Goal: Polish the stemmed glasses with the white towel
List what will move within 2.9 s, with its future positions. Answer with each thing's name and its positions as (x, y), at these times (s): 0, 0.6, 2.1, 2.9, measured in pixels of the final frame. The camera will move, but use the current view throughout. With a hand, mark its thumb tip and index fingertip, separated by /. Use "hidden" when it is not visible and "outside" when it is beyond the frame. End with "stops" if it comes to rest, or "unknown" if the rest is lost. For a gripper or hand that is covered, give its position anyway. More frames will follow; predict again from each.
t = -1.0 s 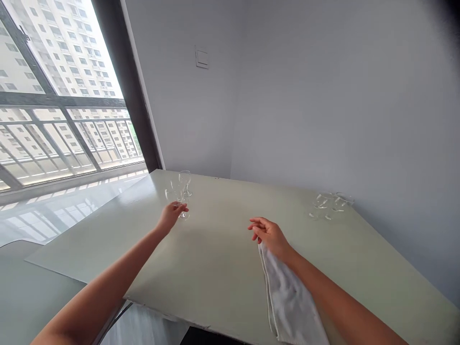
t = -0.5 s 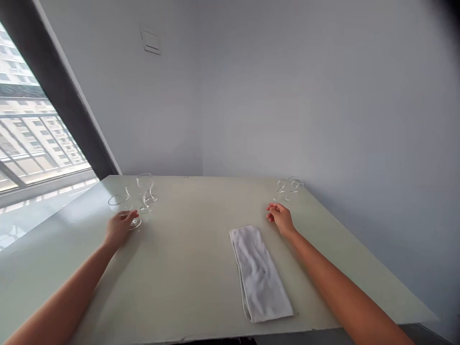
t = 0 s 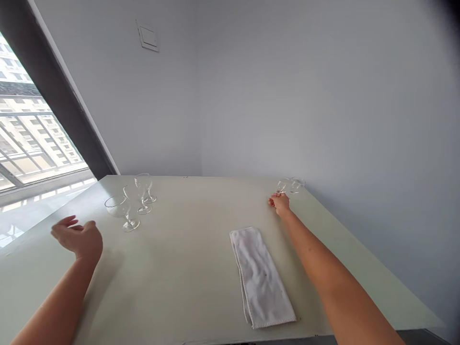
wide stemmed glass: (282, 190) (213, 208) (101, 231) (101, 231)
wide stemmed glass: (295, 188) (295, 188) (295, 189) (207, 223)
left hand: (96, 225)/(77, 216) (183, 231)/(182, 215) (83, 253)/(69, 244) (185, 250)/(184, 238)
right hand: (270, 196)/(274, 192) (207, 223)/(206, 207) (284, 198)/(290, 194) (199, 242)/(196, 217)

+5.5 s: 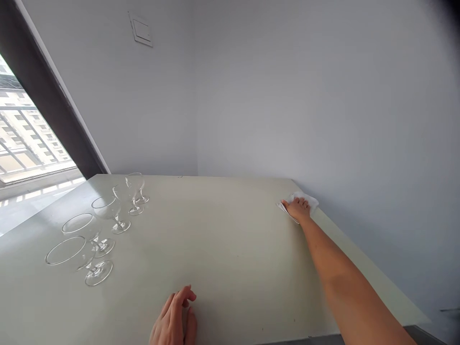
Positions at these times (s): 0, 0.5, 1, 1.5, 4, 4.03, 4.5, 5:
white towel: (300, 203) (257, 206) (208, 268) (299, 238) (234, 241) (234, 241) (238, 248) hidden
small stemmed glass: (139, 187) (139, 187) (139, 187) (139, 187) (161, 187) (161, 187) (194, 210) (198, 215)
right hand: (283, 199)/(297, 198) (243, 213)/(251, 204) (207, 320)/(203, 271) (293, 253)/(293, 236) (234, 242)/(228, 231) (234, 241)/(228, 229) (233, 235)/(230, 235) unknown

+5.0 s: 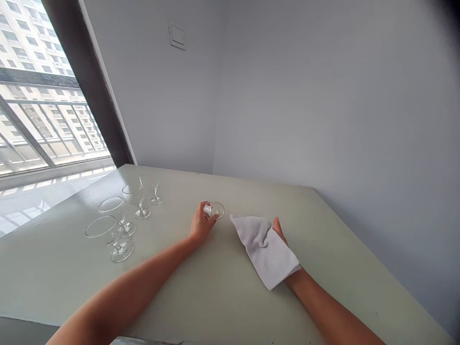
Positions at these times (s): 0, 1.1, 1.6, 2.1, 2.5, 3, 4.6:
white towel: hidden (264, 238) (219, 234) (229, 236) (244, 233) (247, 239) hidden
small stemmed glass: (213, 211) (212, 209) (211, 211) (221, 214) (226, 227) (227, 233) (237, 210)
left hand: (215, 215)/(210, 206) (217, 214)/(210, 205) (211, 215)/(209, 204) (221, 218)/(222, 201) (232, 231)/(231, 227) (224, 223)/(222, 236) (228, 217)/(226, 223)

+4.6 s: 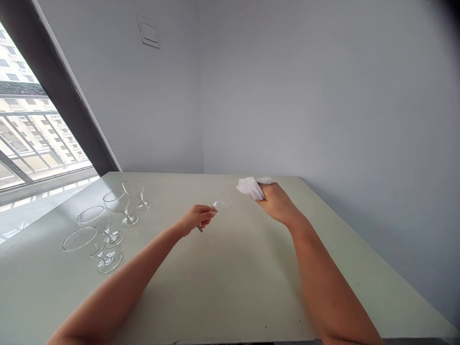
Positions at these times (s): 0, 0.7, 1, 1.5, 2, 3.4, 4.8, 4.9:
white towel: hidden (229, 197) (216, 215) (210, 236) (204, 217) (200, 258) (197, 248) (195, 247)
small stemmed glass: (218, 206) (221, 202) (215, 201) (202, 204) (191, 203) (228, 200) (286, 189) (286, 189)
left hand: (215, 215)/(215, 221) (217, 214)/(218, 202) (210, 214)/(211, 200) (212, 205)/(212, 197) (202, 198)/(204, 201) (219, 220)/(209, 200) (167, 202)/(157, 196) (163, 202)/(152, 198)

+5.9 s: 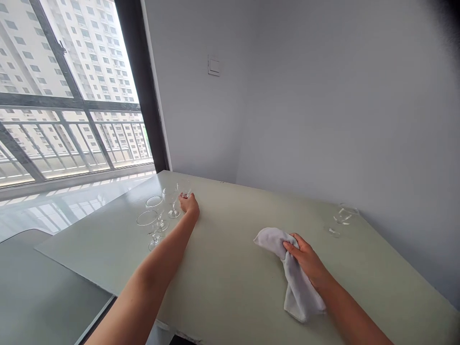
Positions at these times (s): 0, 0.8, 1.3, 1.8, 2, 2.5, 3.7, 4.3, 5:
white towel: (293, 272) (256, 233) (254, 244) (263, 245) (272, 256) (285, 259) (273, 242) (266, 246) (303, 211)
small stemmed glass: (202, 202) (240, 215) (248, 225) (255, 226) (253, 236) (257, 240) (264, 220) (262, 224) (255, 224)
right hand: (284, 243)/(287, 246) (261, 221)/(262, 216) (253, 239)/(248, 235) (263, 236)/(259, 235) (268, 238)/(264, 237) (278, 246)/(273, 243) (271, 228)/(267, 225) (269, 228)/(265, 225) (302, 223)/(294, 222)

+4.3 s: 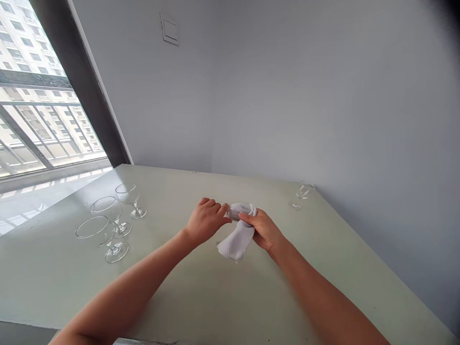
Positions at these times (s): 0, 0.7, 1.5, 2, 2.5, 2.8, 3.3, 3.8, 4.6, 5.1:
white towel: (238, 233) (270, 194) (243, 207) (233, 218) (227, 237) (231, 229) (228, 227) (225, 245) (216, 261) (216, 261)
small stemmed glass: (234, 212) (227, 213) (237, 210) (234, 208) (227, 210) (222, 206) (218, 203) (216, 199) (280, 197) (290, 195)
left hand: (231, 219)/(228, 208) (223, 221)/(220, 229) (230, 224)/(232, 209) (224, 221)/(226, 205) (231, 211)/(230, 203) (227, 207)/(223, 199) (221, 201)/(224, 205) (217, 196)/(209, 186) (223, 231)/(224, 213) (221, 235)/(224, 223)
right hand: (240, 215)/(236, 212) (270, 205)/(263, 206) (255, 199)/(250, 203) (235, 217)/(228, 216) (235, 221)/(233, 228) (235, 221)/(231, 222) (230, 233)/(228, 233) (226, 227)/(225, 229) (273, 203)/(271, 207) (282, 201)/(281, 205)

